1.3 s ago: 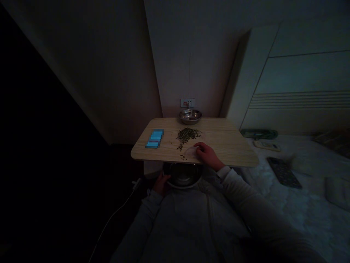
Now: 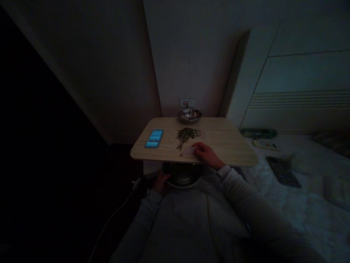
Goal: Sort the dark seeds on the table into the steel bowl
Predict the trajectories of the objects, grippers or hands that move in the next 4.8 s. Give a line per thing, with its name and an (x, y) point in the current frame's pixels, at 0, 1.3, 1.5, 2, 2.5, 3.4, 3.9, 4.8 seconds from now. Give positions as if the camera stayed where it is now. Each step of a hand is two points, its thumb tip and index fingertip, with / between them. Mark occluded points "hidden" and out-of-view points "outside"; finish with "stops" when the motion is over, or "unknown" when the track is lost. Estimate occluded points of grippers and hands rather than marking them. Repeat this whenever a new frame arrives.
right hand: (194, 152)/(190, 148) (194, 151)/(191, 147) (192, 151)/(189, 147) (188, 152)/(184, 148) (188, 154)/(183, 151) (191, 151)/(187, 148) stops

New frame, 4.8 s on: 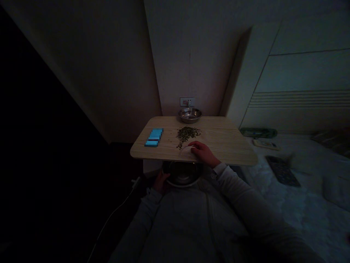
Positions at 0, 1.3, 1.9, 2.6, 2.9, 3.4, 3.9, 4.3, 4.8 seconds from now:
clear plastic lid: (187, 152) (187, 151) (187, 152) (187, 151) (188, 149) (197, 144) (190, 146) (187, 150) (198, 142)
right hand: (191, 150)/(187, 147) (191, 150)/(187, 147) (192, 150)/(187, 147) (192, 146)/(188, 147) (193, 145)/(189, 146) (198, 143)/(197, 139) (195, 147)/(191, 142) (193, 150)/(190, 149) (203, 144)/(200, 144)

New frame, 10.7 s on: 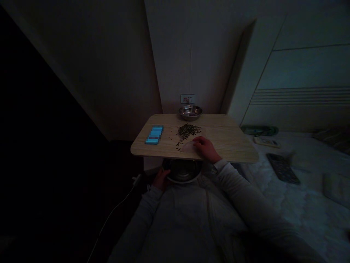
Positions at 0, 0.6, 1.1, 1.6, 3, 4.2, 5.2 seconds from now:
right hand: (194, 144)/(192, 142) (192, 146)/(190, 144) (194, 144)/(191, 142) (192, 145)/(190, 142) (188, 148)/(186, 146) (191, 145)/(188, 144) (192, 145)/(189, 144)

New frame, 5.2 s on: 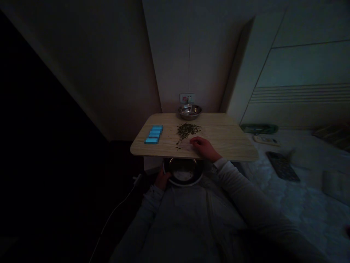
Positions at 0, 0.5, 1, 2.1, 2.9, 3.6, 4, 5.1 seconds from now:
clear plastic lid: (186, 145) (185, 146) (184, 147) (179, 151) (183, 144) (182, 146) (183, 146) (180, 148)
right hand: (192, 144)/(188, 143) (191, 144)/(188, 144) (191, 145)/(187, 145) (185, 148)/(181, 148) (190, 145)/(184, 141) (189, 144)/(184, 143) (188, 144)/(185, 144) (186, 146)/(182, 142)

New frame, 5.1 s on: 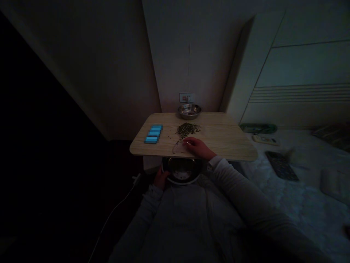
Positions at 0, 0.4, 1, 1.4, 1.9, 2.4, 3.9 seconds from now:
clear plastic lid: (179, 148) (183, 144) (185, 141) (184, 140) (182, 143) stops
right hand: (186, 146)/(182, 142) (188, 143)/(185, 140) (190, 140)/(186, 137) (189, 140)/(186, 137) (187, 141)/(186, 138) (188, 143)/(185, 140) (187, 143)/(185, 142)

